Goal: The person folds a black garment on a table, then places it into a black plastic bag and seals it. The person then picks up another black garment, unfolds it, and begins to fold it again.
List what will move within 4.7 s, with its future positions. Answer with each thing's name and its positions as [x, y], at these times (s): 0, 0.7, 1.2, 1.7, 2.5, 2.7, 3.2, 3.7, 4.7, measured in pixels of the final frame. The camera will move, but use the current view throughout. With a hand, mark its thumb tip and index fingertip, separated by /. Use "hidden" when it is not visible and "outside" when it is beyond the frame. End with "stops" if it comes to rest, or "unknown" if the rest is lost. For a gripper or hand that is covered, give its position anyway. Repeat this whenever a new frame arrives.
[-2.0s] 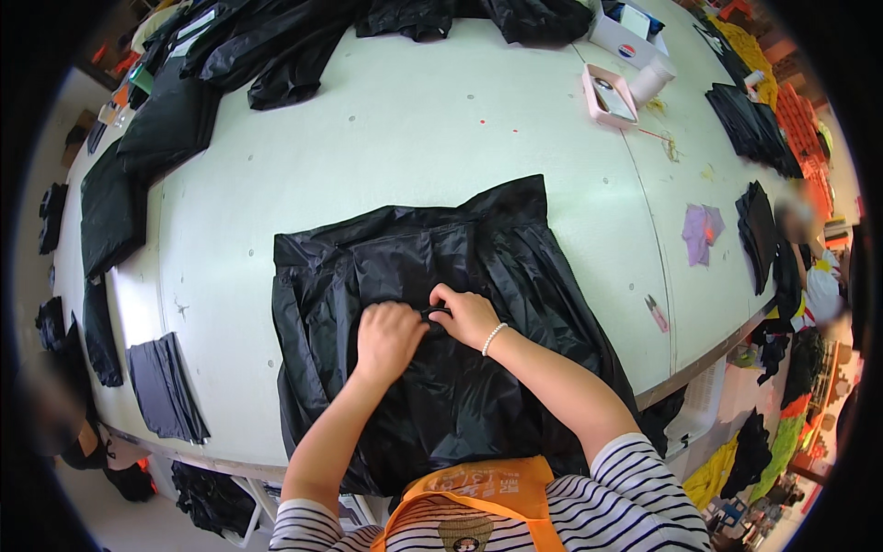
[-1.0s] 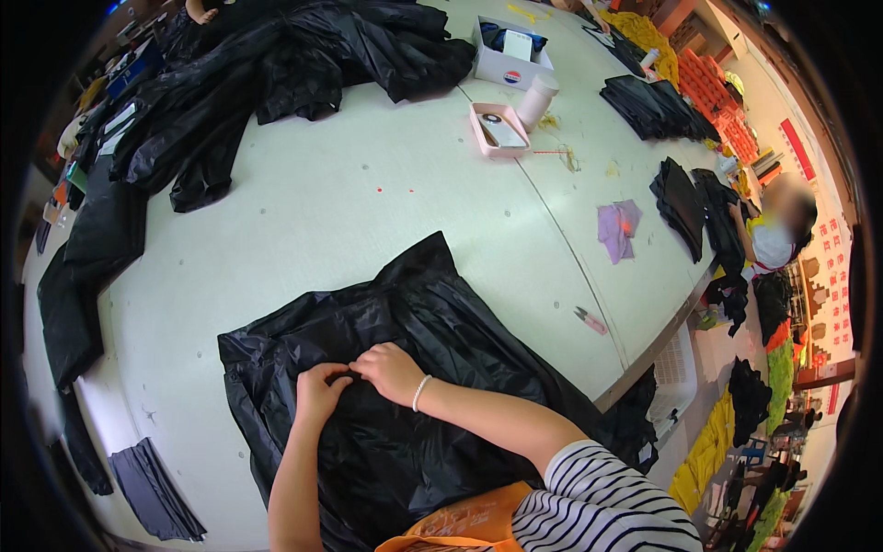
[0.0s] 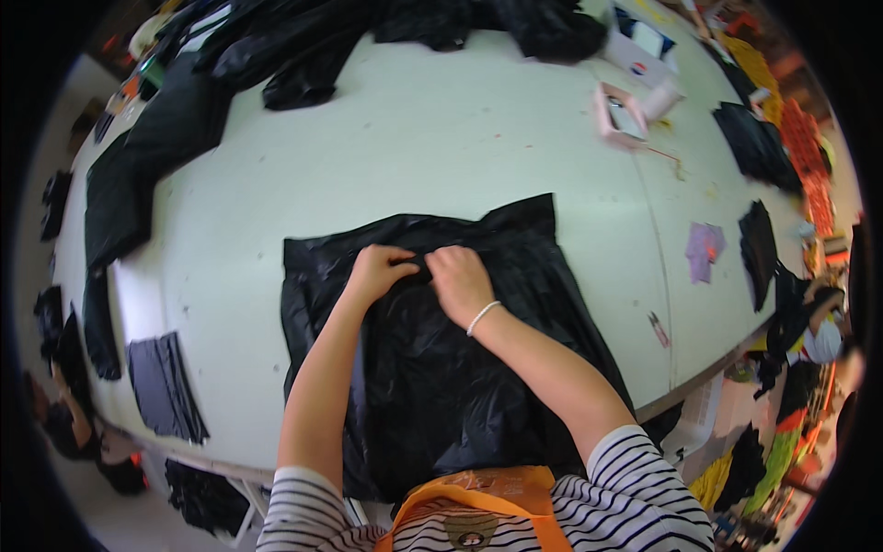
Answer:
black rain jacket: [435, 345] [437, 341] [434, 338] [445, 341] [457, 345] [462, 342] [467, 340] [472, 342] [465, 356]
left hand: [414, 269]/[409, 255] [387, 230]/[385, 220] [409, 242]/[416, 223] [459, 246]/[459, 209] [471, 262]/[470, 226] [473, 255]/[465, 225] [498, 226]/[485, 229] [418, 223]/[405, 232] [344, 303]/[344, 283]
right hand: [436, 270]/[435, 265] [440, 260]/[433, 244] [434, 214]/[443, 211] [471, 216]/[471, 205] [487, 233]/[494, 229] [478, 226]/[486, 223] [500, 230]/[502, 225] [516, 226]/[520, 225] [658, 324]/[661, 320]

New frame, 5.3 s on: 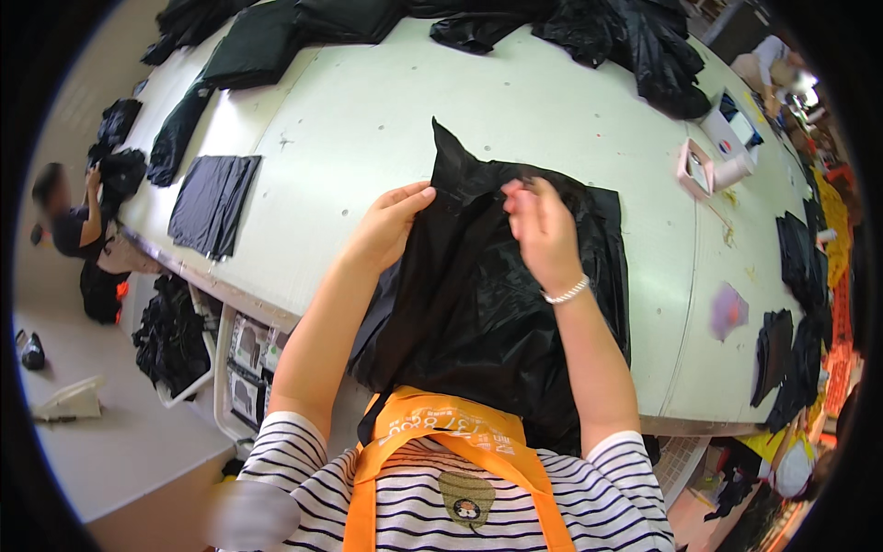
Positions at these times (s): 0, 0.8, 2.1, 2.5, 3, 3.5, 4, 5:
black rain jacket: [490, 297] [483, 303] [470, 305] stops
pink thread snips: [524, 196] [429, 169] [408, 163] [435, 153] [429, 172] [416, 175] [404, 180] [418, 187]
left hand: [435, 198]/[445, 185] [436, 189]/[444, 180] [435, 187]/[441, 178] [442, 196]/[447, 188] [435, 197]/[432, 192] [430, 197]/[421, 194] [433, 197]/[422, 195] unknown
right hand: [523, 196]/[514, 195] [439, 168]/[445, 156] [446, 181]/[455, 171] [449, 160]/[457, 141] [460, 191]/[455, 178] [466, 193]/[468, 194] [455, 202]/[464, 202] [470, 207]/[476, 207]

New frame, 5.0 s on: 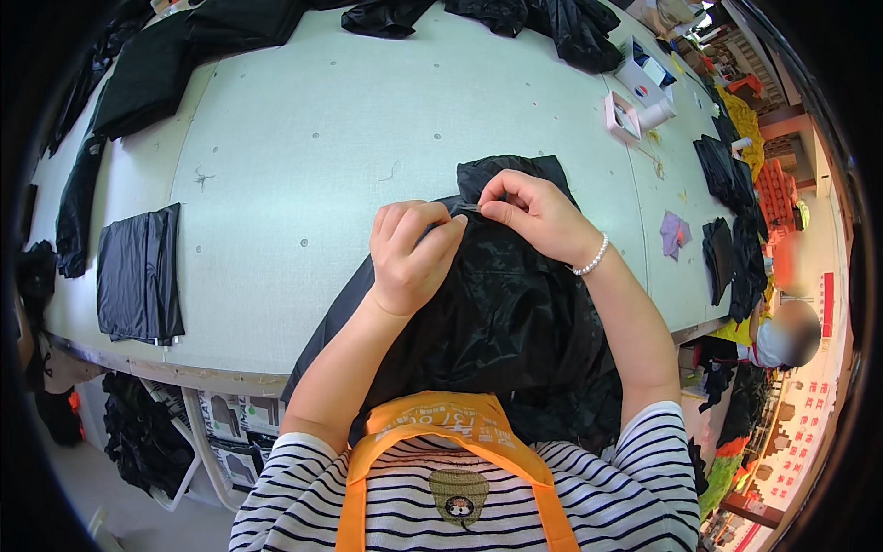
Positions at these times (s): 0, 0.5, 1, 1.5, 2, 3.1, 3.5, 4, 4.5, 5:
black rain jacket: [477, 303] [479, 303] [515, 275] [572, 253] [584, 250] [583, 243] [511, 274] [492, 362] [519, 491] outside
pink thread snips: [480, 208] [478, 210] [599, 217] [613, 185] [621, 164] [611, 173] [590, 231] [566, 259] [628, 173] [678, 88]
right hand: [486, 210]/[488, 208] [479, 214]/[484, 210] [592, 213]/[592, 220] [597, 187]/[588, 176] [612, 167]/[603, 171] [610, 179]/[603, 181] [581, 232]/[571, 225] [551, 290]/[546, 249] [638, 452]/[636, 448] unknown

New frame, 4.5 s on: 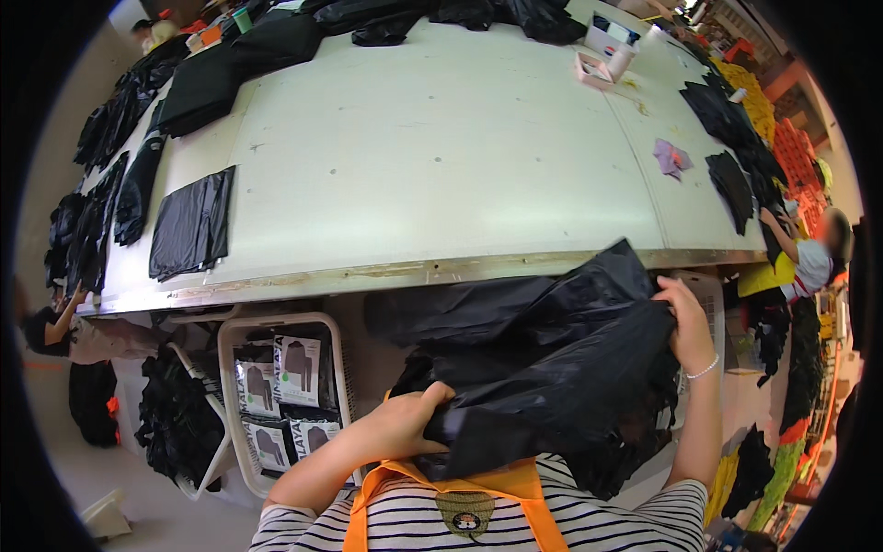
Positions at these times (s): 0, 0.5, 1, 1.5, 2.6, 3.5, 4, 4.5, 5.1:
black rain jacket: [538, 366] [758, 327] [521, 58] [464, 173] [455, 183] [457, 172] [422, 132] [405, 127] [402, 121]
pink thread snips: [546, 51] outside outside hidden [445, 261] hidden hidden [371, 168] [362, 155]
left hand: [439, 447]/[446, 395] [225, 81]/[223, 30] outside [422, 261]/[401, 233] [412, 267]/[416, 271] [424, 286]/[429, 308] [278, 176]/[272, 175] [305, 208]/[304, 191] [329, 157]/[336, 165]

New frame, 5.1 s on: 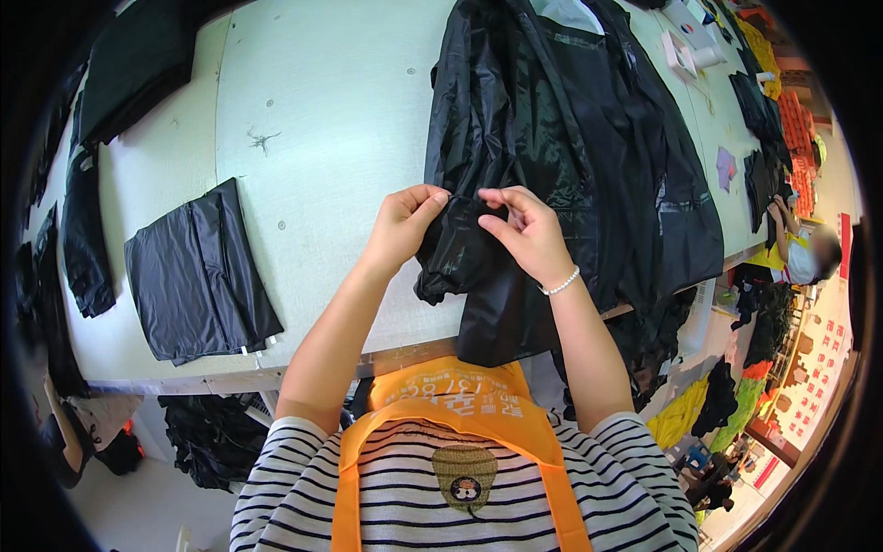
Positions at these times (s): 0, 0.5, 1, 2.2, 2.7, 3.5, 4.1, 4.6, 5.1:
black rain jacket: [566, 159] [570, 163] [566, 165] [569, 190] [575, 209] [583, 225] [586, 225] [629, 208] [595, 178]
pink thread snips: [510, 210] [507, 197] [506, 207] [533, 318] [505, 343] [509, 347] [497, 334] hidden hidden
left hand: [441, 195]/[451, 204] [440, 208]/[456, 222] [384, 172]/[419, 169] [422, 296]/[406, 291] [400, 310]/[373, 307] [441, 329]/[436, 357] [445, 334]/[437, 354] [542, 329]/[557, 294] [625, 296]/[639, 259]
right hand: [485, 222]/[488, 200] [483, 207]/[480, 217] [494, 224]/[476, 201] [492, 308]/[518, 292] [473, 334]/[486, 308] [506, 351]/[511, 334] [487, 345]/[496, 331] [637, 273]/[632, 265] [713, 257]/[708, 261]

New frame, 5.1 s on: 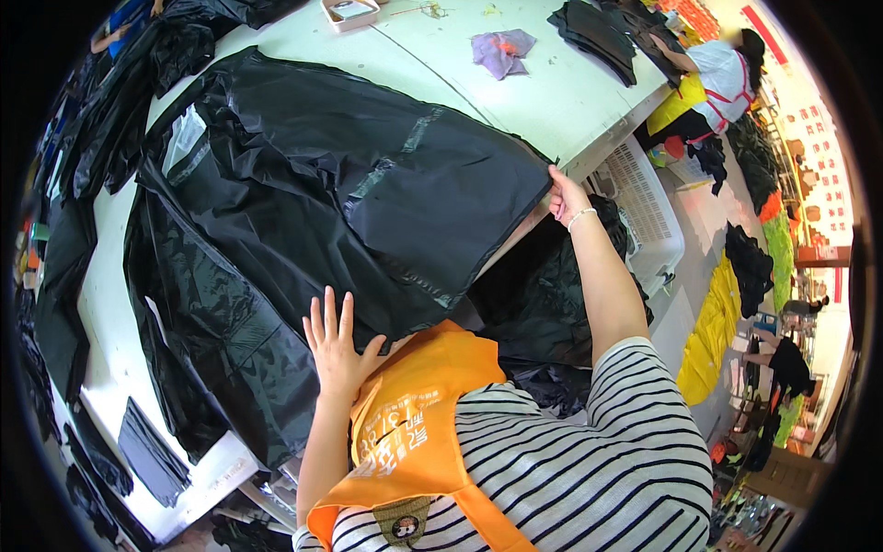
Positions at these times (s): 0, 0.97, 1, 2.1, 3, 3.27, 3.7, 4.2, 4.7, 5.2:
black rain jacket: [310, 228] [349, 233] [355, 231] [345, 197] [314, 263] [298, 287] [303, 282] [312, 276] [311, 274] [312, 259]
pink thread snips: hidden [561, 179] [564, 179] [540, 181] [585, 125] [427, 366] [465, 271] [449, 322] [481, 294] [458, 300]
left hand: [376, 338]/[350, 295] [499, 193]/[495, 182] [501, 190]/[497, 180] [512, 166]/[511, 157] [372, 426]/[358, 430] [331, 311]/[363, 300] [362, 280]/[370, 271] [359, 291]/[395, 293] [412, 294]/[423, 302] [426, 288]/[432, 291]
right hand: [555, 167]/[554, 177] [530, 180]/[540, 204] [531, 180]/[542, 204] [545, 182]/[554, 178] [548, 122]/[549, 111] [420, 340]/[415, 339] [431, 304]/[434, 275] [441, 304]/[424, 295] [462, 310]/[451, 290] [465, 293]/[457, 286]

